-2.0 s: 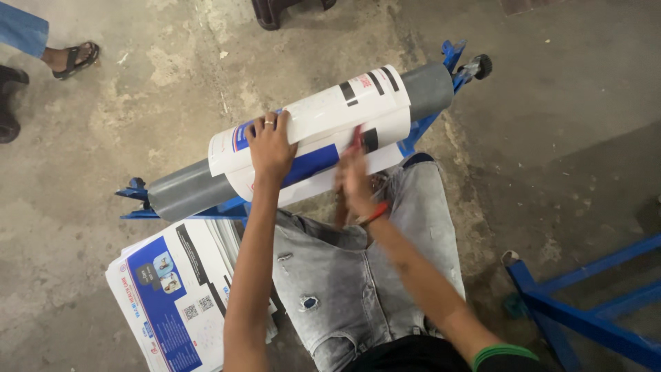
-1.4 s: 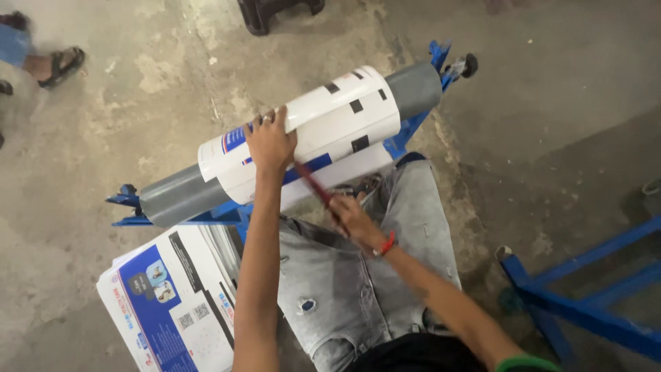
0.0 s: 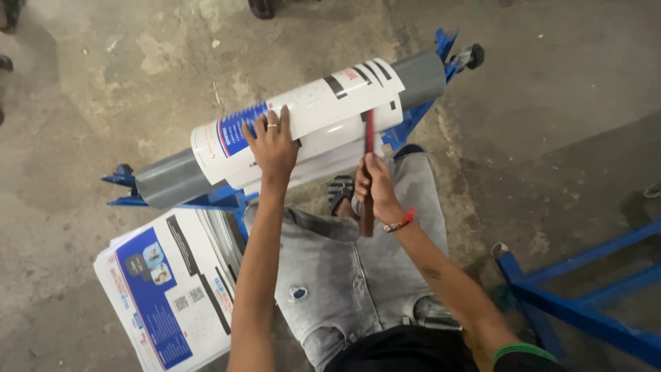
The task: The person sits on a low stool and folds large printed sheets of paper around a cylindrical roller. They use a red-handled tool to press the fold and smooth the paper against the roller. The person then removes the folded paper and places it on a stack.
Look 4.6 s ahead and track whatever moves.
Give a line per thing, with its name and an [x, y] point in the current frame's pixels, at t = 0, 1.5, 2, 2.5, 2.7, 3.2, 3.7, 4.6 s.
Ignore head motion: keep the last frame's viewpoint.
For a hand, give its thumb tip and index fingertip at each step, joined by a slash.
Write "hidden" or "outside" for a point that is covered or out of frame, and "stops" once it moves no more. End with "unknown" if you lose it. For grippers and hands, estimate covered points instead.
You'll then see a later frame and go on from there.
red knife with wooden handle: [368, 173] [402, 141] [318, 189] [357, 160] [384, 142] [336, 181] [354, 176] [341, 186]
bunch of printed sheets: [297, 112] [295, 93] [306, 107] [302, 91] [294, 94] [297, 106] [290, 80] [302, 111]
grey roller wound with printed paper: [295, 141] [297, 134] [307, 132] [306, 124] [298, 131] [299, 134] [300, 129] [301, 135]
left hand: [284, 128]/[281, 105] [278, 117]/[273, 96] [293, 130]/[285, 102] [282, 112]/[277, 95] [275, 119]/[267, 100] [302, 127]/[275, 103] [275, 94]/[268, 92] [309, 135]/[274, 114]
right hand: [369, 154]/[362, 167] [401, 128]/[392, 140] [306, 167]/[305, 176] [353, 150]/[351, 163] [382, 131]/[377, 145] [329, 156]/[326, 171] [353, 170]/[348, 182] [334, 162]/[334, 177]

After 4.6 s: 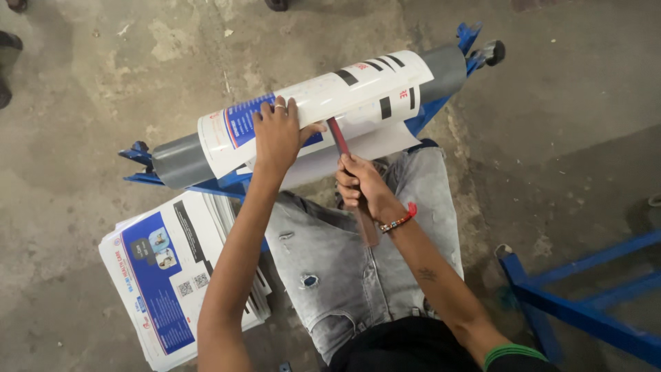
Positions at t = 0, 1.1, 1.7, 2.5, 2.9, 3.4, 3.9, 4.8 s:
red knife with wooden handle: [351, 181] [366, 156] [359, 160] [329, 182] [365, 172] [383, 158] [357, 177] [392, 125]
bunch of printed sheets: [315, 103] [311, 103] [308, 88] [314, 100] [312, 98] [298, 92] [312, 100] [309, 92]
left hand: [321, 128]/[286, 105] [299, 118]/[290, 100] [289, 105]/[285, 92] [300, 121]/[292, 95] [295, 119]/[288, 94] [287, 107]/[276, 92] [312, 128]/[292, 99] [301, 109]/[287, 85]
right hand: [346, 157]/[344, 171] [371, 133]/[363, 140] [355, 143]/[351, 155] [327, 154]/[324, 160] [358, 151]/[357, 164] [384, 148]/[379, 161] [348, 146]/[347, 160] [396, 108]/[386, 119]

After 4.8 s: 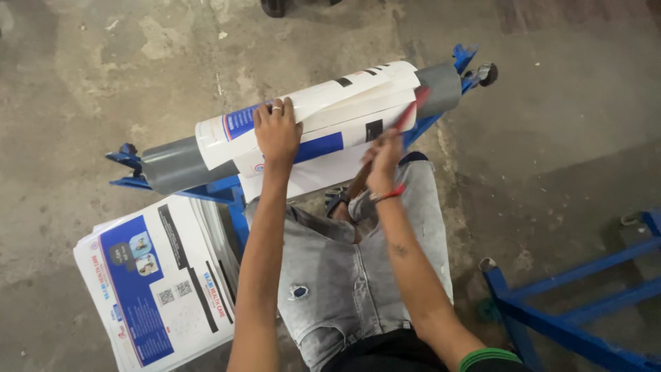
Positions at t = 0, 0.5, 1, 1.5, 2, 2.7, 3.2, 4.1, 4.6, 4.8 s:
red knife with wooden handle: [387, 144] [350, 189] [375, 160] [354, 182] [376, 193] [362, 198] [389, 190] [374, 173] [385, 168] [422, 157]
bunch of printed sheets: [307, 105] [313, 113] [294, 93] [309, 113] [299, 94] [316, 118] [302, 92] [310, 117] [299, 84] [303, 110]
grey roller wound with printed paper: [305, 134] [309, 143] [298, 132] [306, 140] [310, 139] [312, 148] [303, 137] [305, 145] [302, 134] [305, 138]
left hand: [298, 122]/[286, 98] [298, 133]/[293, 107] [282, 106]/[277, 97] [291, 134]/[290, 106] [281, 116]/[273, 92] [303, 142]/[295, 112] [289, 106]/[281, 89] [302, 140]/[293, 114] [288, 103]/[278, 92] [295, 128]/[284, 110]
right hand: [392, 128]/[381, 138] [342, 160]/[340, 174] [376, 150]/[370, 163] [348, 155]/[345, 168] [364, 176]/[362, 189] [350, 167]/[348, 179] [372, 176]/[371, 190] [367, 156]/[366, 169] [380, 160]/[377, 172] [419, 147]/[412, 159]

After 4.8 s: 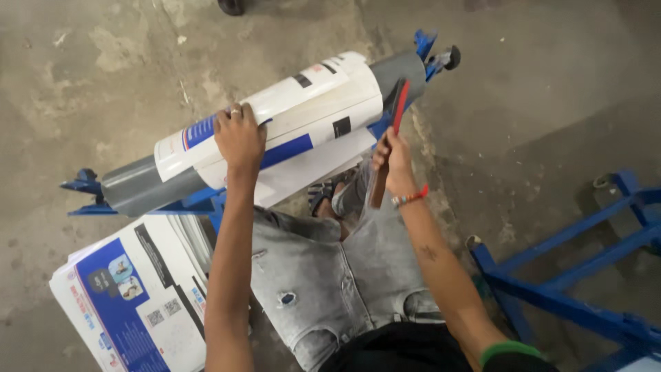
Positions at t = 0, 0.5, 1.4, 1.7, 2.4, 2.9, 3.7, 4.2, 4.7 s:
red knife with wooden handle: [389, 144] [347, 193] [382, 306] stops
bunch of printed sheets: [266, 110] [280, 122] [290, 186] [294, 171] [310, 179] [266, 219] [248, 261] [162, 177] [309, 201]
grey roller wound with printed paper: [272, 138] [275, 156] [405, 92] stops
left hand: [261, 129]/[246, 112] [270, 155]/[256, 123] [302, 257]/[303, 231] [303, 271]/[288, 242] [182, 289]/[219, 242] [207, 311]/[207, 295] [223, 281]/[219, 265] [208, 317]/[192, 290] [325, 213]/[303, 190]
right hand: [389, 133]/[384, 146] [333, 160]/[332, 173] [398, 144]/[388, 147] [389, 192]/[384, 184] [413, 188]/[400, 182] outside/[281, 362] [279, 224]/[263, 197] outside [330, 277]/[282, 270]

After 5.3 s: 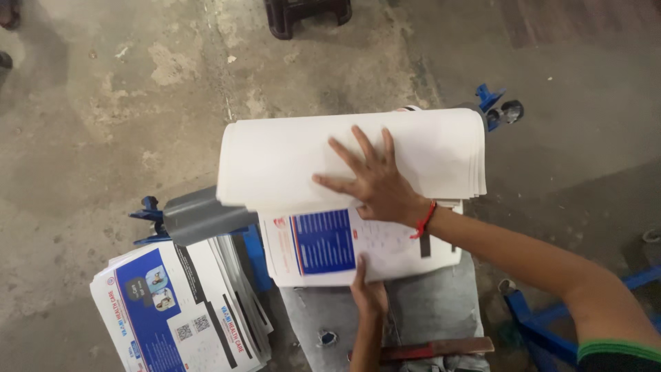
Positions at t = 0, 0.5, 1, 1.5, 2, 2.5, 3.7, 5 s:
bunch of printed sheets: [351, 186] [352, 191] [380, 178] [375, 207] [347, 200] [351, 180] [363, 170] [353, 208]
left hand: [361, 259]/[363, 246] [342, 279]/[341, 266] [370, 169]/[322, 131] [279, 102]/[268, 104] [201, 240]/[192, 227] [261, 259]/[238, 248] [262, 254]/[253, 264] [221, 150]/[217, 147]
right hand: [355, 204]/[316, 179] [345, 93]/[340, 88] [433, 172]/[424, 166] [447, 239]/[442, 232] [495, 200]/[497, 182] [454, 226]/[457, 217] [455, 228]/[467, 225] [427, 88]/[426, 85]

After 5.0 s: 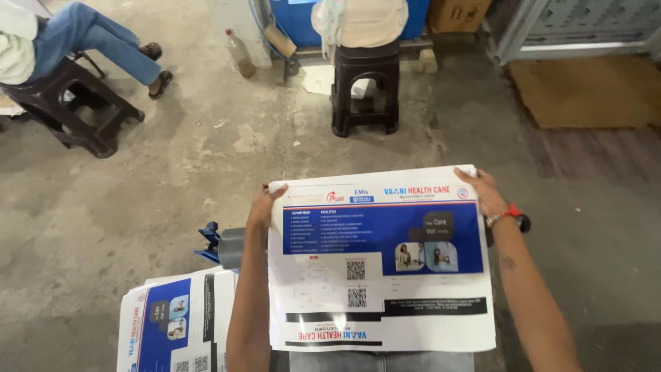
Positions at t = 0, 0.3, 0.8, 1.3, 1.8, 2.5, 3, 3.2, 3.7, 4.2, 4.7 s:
bunch of printed sheets: [380, 258] [384, 265] [391, 304] [396, 346] [389, 280] [385, 268] [384, 247] [389, 247] [385, 251] [353, 247] [101, 367]
left hand: [284, 186]/[280, 183] [246, 191]/[248, 195] [227, 223]/[237, 228] [221, 307]/[233, 246] [248, 242]/[242, 228] [263, 208]/[260, 204] [273, 178]/[257, 172] [278, 212]/[251, 203] [287, 281]/[282, 274] [246, 334]/[231, 327] outside
right hand: [458, 171]/[457, 170] [512, 170]/[501, 169] [572, 212]/[551, 214] [559, 292]/[534, 226] [523, 239]/[521, 227] [502, 218]/[505, 213] [494, 187]/[509, 183] [484, 186]/[498, 177] [496, 285]/[508, 274] [471, 285]/[479, 277] [142, 334]/[128, 302]

